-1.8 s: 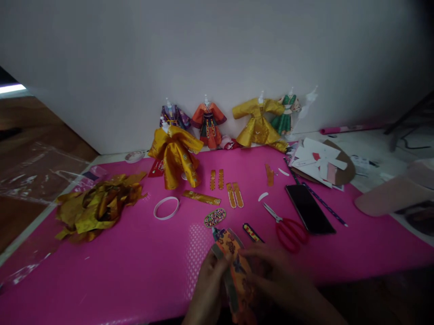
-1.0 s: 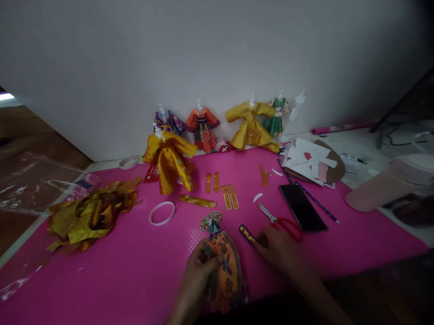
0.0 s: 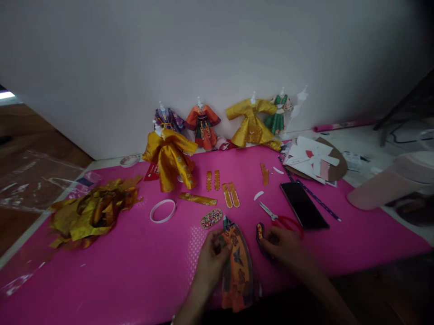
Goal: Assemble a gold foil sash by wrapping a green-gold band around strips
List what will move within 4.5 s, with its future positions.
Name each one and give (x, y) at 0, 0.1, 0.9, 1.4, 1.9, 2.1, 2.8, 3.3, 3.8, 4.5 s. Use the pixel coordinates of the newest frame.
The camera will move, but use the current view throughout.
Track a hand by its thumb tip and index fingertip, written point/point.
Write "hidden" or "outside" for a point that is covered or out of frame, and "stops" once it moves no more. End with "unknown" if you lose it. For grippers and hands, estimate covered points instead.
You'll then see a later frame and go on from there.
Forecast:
orange patterned doll dress bundle: (237, 265) (237, 266) (227, 263) (231, 263) (230, 259) (229, 265) (234, 266) (235, 259) (239, 260) (237, 272)
navy strip with yellow pattern: (261, 237) (261, 237) (247, 237) (235, 253) (227, 260) (213, 259) (226, 265) (245, 265) (293, 248) (235, 264)
dark purple fabric band: hidden hidden (231, 234) (231, 234) (231, 234) (231, 234) (260, 251) (254, 233) (254, 233) hidden
left hand: (235, 243)/(228, 235) (234, 242)/(227, 234) (211, 249)/(211, 247) (228, 259)/(229, 254) (224, 258)/(217, 262) (210, 254)/(205, 258) (222, 263)/(211, 266) (240, 275)/(234, 277) (242, 275)/(246, 283) (216, 246)/(218, 244)
right hand: (262, 238)/(265, 246) (262, 238)/(266, 246) (245, 239)/(246, 243) (236, 265)/(232, 271) (236, 275)/(231, 275) (250, 242)/(246, 249) (254, 237)/(258, 241) (244, 262)/(247, 267) (292, 246)/(289, 250) (233, 244)/(235, 252)

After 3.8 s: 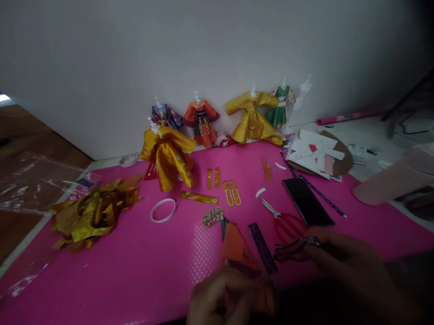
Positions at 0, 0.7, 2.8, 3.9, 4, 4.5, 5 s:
orange patterned doll dress bundle: (241, 260) (240, 272) (203, 279) (233, 275) stops
navy strip with yellow pattern: (297, 247) (237, 263) (197, 285) (233, 267) (233, 267) (231, 255) hidden
dark purple fabric band: (262, 247) hidden (229, 258) (213, 259) (213, 260) (222, 263) (221, 258)
left hand: (244, 276)/(248, 285) (217, 245)/(219, 243) (199, 264)/(196, 262) (203, 260)/(207, 264) (205, 261)/(209, 267) (222, 264)/(231, 262) (221, 256)/(219, 268)
right hand: (297, 246)/(293, 250) (235, 244)/(237, 252) (249, 261)/(239, 266) (254, 253)/(254, 261) (252, 253)/(253, 260) (236, 256)/(230, 257) (231, 258)/(226, 263)

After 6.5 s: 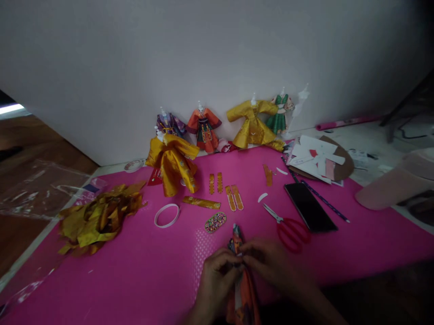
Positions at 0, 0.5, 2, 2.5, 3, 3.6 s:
orange patterned doll dress bundle: (242, 284) (243, 282) (240, 274) (249, 262) (248, 262) (245, 267)
right hand: (246, 258)/(239, 255) (244, 254)/(244, 259) (247, 259)/(246, 266) (250, 260)/(247, 269) (252, 261)/(248, 261) (252, 259)/(248, 257)

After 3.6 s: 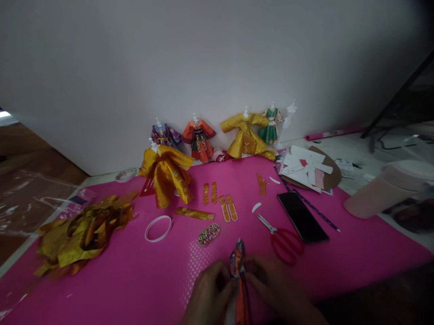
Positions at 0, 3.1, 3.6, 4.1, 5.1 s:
orange patterned doll dress bundle: (239, 284) (266, 163) stops
left hand: (233, 284)/(229, 287) (188, 302)/(192, 285) (136, 179)/(138, 178) (142, 147)/(142, 146) (197, 217)/(197, 219)

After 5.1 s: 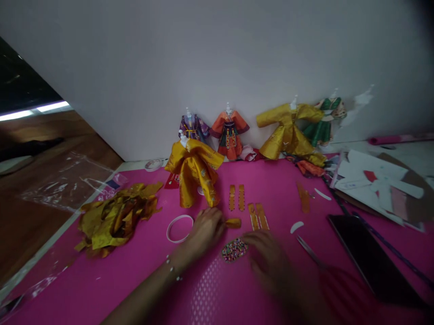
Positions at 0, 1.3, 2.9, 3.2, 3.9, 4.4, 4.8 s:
floral oval patch: (235, 249) (242, 245) (170, 192) stops
long green-gold fabric band: (224, 223) (228, 276) stops
left hand: (222, 223)/(222, 226) (224, 258)/(227, 242) (171, 197)/(166, 193) (171, 196)/(167, 193) (235, 297)/(238, 280) outside/(252, 292) (200, 245)/(199, 232)
right hand: (255, 255)/(242, 241) (251, 249)/(248, 231) (246, 260)/(244, 241) (246, 259)/(243, 240) (265, 241)/(258, 233) stops

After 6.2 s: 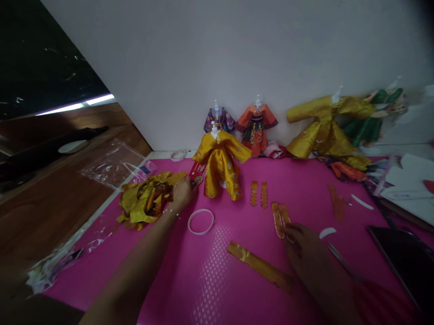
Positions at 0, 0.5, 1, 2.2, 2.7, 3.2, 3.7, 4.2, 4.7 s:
floral oval patch: (197, 181) (211, 201) (218, 199) stops
long green-gold fabric band: (260, 266) (260, 266) (260, 266) (260, 262) (257, 265) (251, 270) outside outside outside
rounded gold strip: (278, 220) (278, 220) (278, 220) (277, 226) (277, 225) (278, 229) stops
left hand: (197, 186)/(194, 181) (209, 201)/(207, 199) (214, 203)/(214, 196) (245, 283)/(248, 255) (268, 294)/(265, 271) outside outside/(269, 313) outside outside
right hand: (289, 239)/(281, 230) (289, 238)/(281, 231) (289, 238)/(282, 232) (288, 239)/(282, 235) (282, 246)/(277, 246) (267, 272)/(268, 277) outside outside outside

